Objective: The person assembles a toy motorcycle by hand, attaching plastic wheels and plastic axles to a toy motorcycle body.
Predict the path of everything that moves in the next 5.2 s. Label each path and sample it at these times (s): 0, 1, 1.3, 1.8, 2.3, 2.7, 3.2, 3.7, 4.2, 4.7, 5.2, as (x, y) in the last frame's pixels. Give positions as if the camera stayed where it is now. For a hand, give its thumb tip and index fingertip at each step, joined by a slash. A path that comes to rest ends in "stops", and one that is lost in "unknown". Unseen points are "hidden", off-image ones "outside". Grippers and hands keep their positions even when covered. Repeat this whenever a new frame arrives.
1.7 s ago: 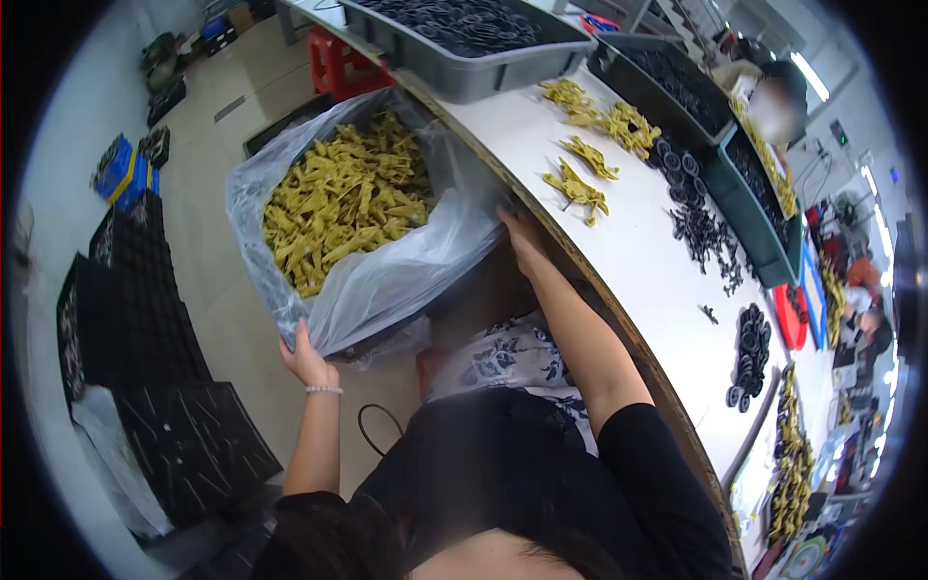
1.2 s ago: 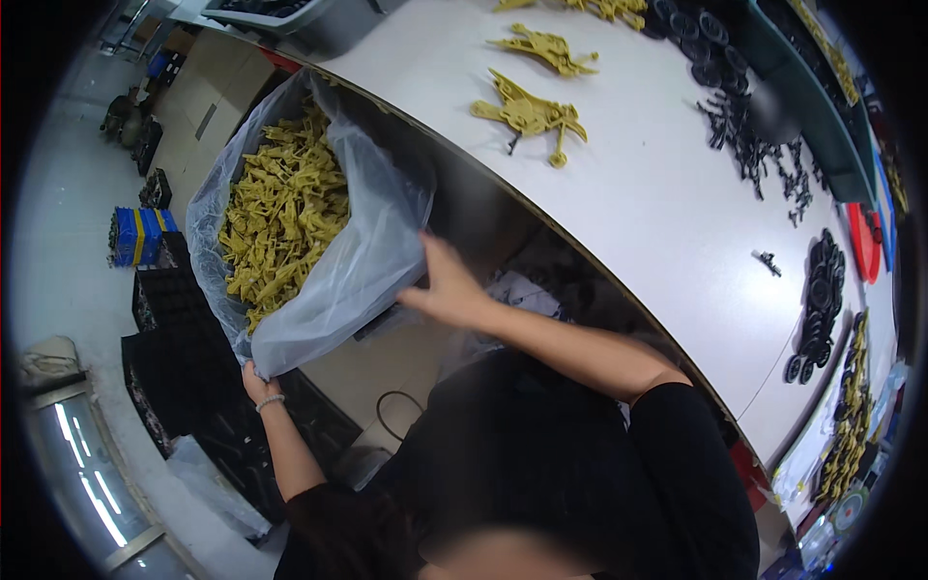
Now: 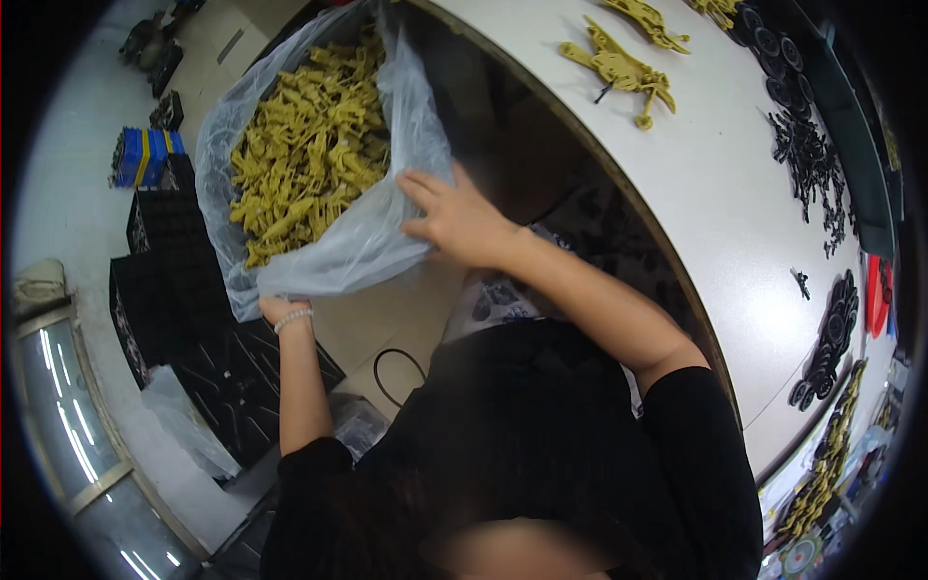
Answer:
bag-lined crate of yellow parts: (316, 159) (276, 157) (284, 148) (288, 150) (308, 132) (329, 157) (328, 155) (395, 85) (385, 79) (373, 92) (561, 274)
left hand: (265, 274)/(271, 259) (227, 263)/(230, 257) (233, 258)/(237, 251) (253, 253)/(237, 242) (224, 225)/(217, 211) (219, 208)/(204, 207) (215, 185)/(193, 185) (449, 201)/(420, 138) (448, 196)/(441, 181) (451, 193)/(442, 177) (554, 297)/(551, 260)
right hand: (436, 257)/(409, 224) (360, 297)/(338, 282) (359, 250)/(351, 245) (343, 227)/(344, 226) (418, 136)/(402, 126) (408, 250)/(409, 249) (418, 179)/(430, 154) (456, 154)/(456, 148) (461, 132)/(458, 130) (487, 133)/(478, 130) unknown

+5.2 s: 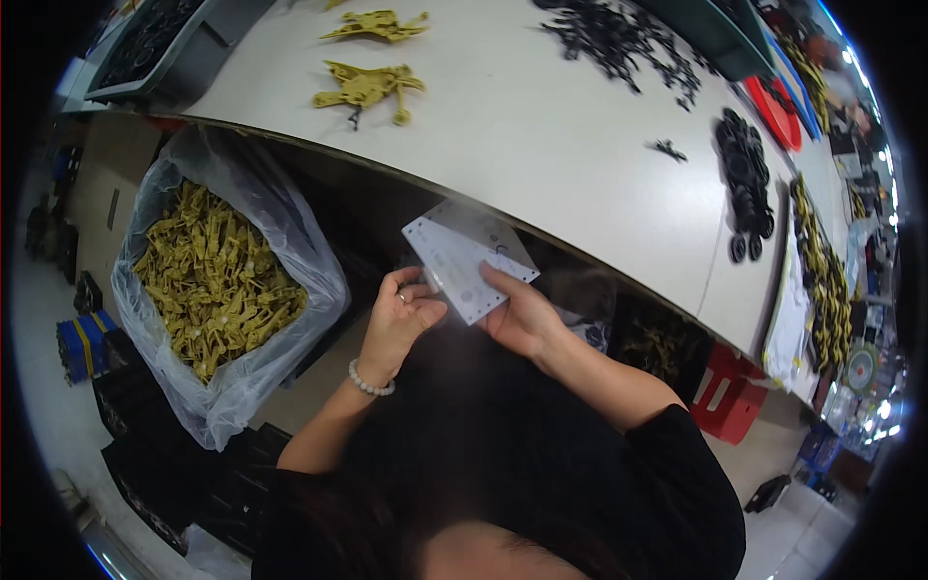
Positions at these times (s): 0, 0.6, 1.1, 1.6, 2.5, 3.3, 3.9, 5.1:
white paper slip: hidden (553, 336) (707, 421) (719, 430) (758, 403) (758, 394) (760, 379) (761, 380)
left hand: (439, 306)/(425, 275) (469, 342)/(467, 343) (675, 390)/(677, 386) (722, 402)/(754, 384) (695, 297)/(721, 305) (689, 299)/(718, 303) stops

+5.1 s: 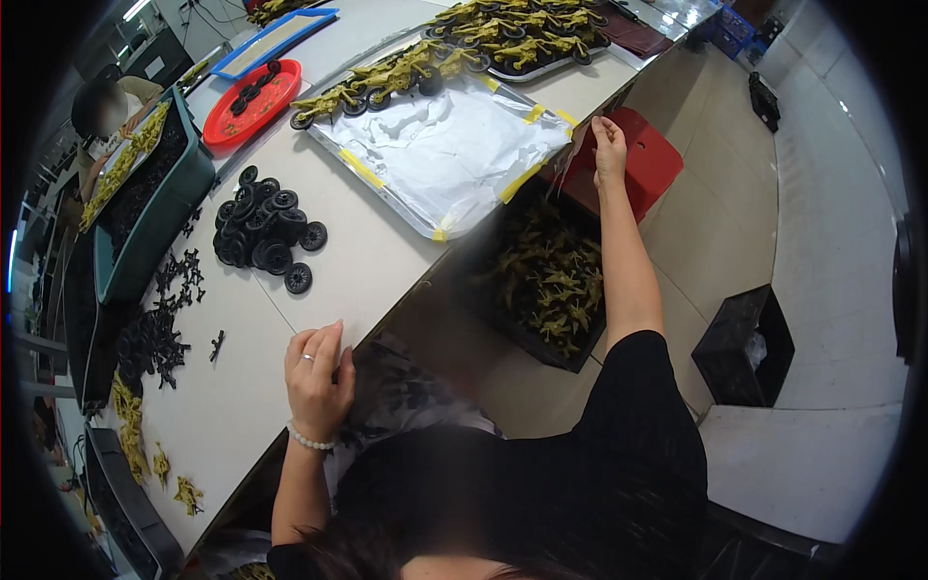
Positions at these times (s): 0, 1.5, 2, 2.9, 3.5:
yellow motorcycle body half with kickstand: (187, 494) (187, 494) (187, 494) (210, 447) (248, 391)
black toy handlebar: (218, 344) (218, 344) (218, 344) (224, 334) (230, 368)
left hand: (341, 351)/(339, 323) (358, 345)/(353, 317) (292, 417)/(273, 402) (219, 469)/(200, 454) (259, 423)/(240, 400)
right hand: (594, 116)/(598, 119) (574, 210)/(564, 200) (350, 301)/(332, 297) (242, 321)/(231, 319) (243, 360)/(242, 357)

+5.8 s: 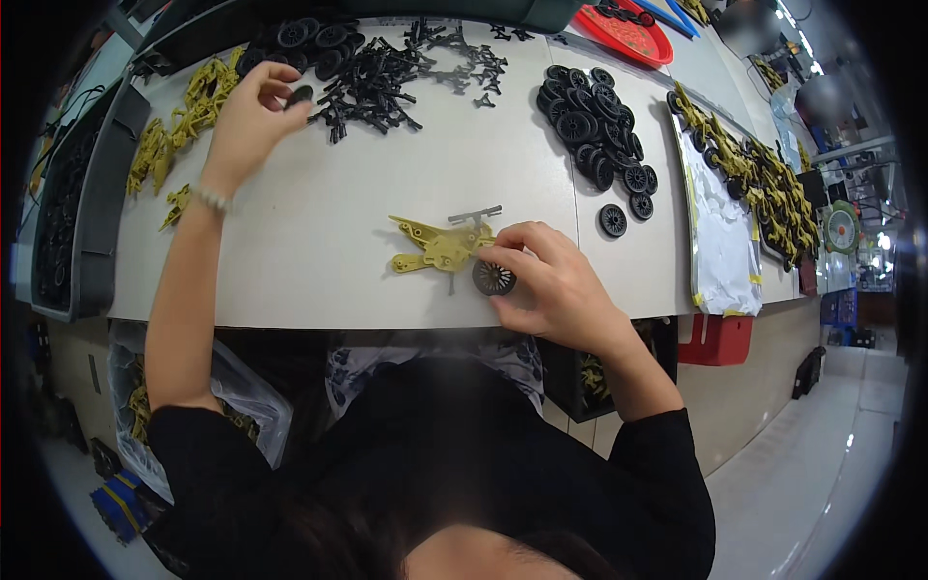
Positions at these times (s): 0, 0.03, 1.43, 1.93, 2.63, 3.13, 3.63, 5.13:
yellow motorcycle body half: (178, 204) (178, 204) (178, 204) (201, 197) (460, 242) (443, 248) (443, 246) (448, 237)
black toy handlebar: (474, 215) (474, 215) (468, 216) (475, 215) (473, 211) (467, 212) (467, 217) (438, 200)
black toy wheel: (494, 275) (496, 276) (491, 276) (501, 273) (494, 273) (492, 274) (493, 278) (513, 240)
black toy wheel: (299, 99) (306, 109) (401, 276) (413, 273) (404, 275) (398, 275) (399, 277) (409, 281)
left hand: (305, 115)/(297, 85) (311, 127)/(304, 93) (397, 301)/(399, 264) (196, 218)/(184, 178) (422, 283)/(447, 216) (402, 280)/(412, 227) (407, 286)/(418, 233) (434, 267)/(433, 238)
right hand: (507, 295)/(484, 248) (506, 296)/(484, 248) (508, 300)/(484, 263) (537, 283)/(533, 234) (490, 255)/(489, 198) (471, 253)/(476, 209) (479, 249)/(498, 225) (480, 276)/(470, 236)

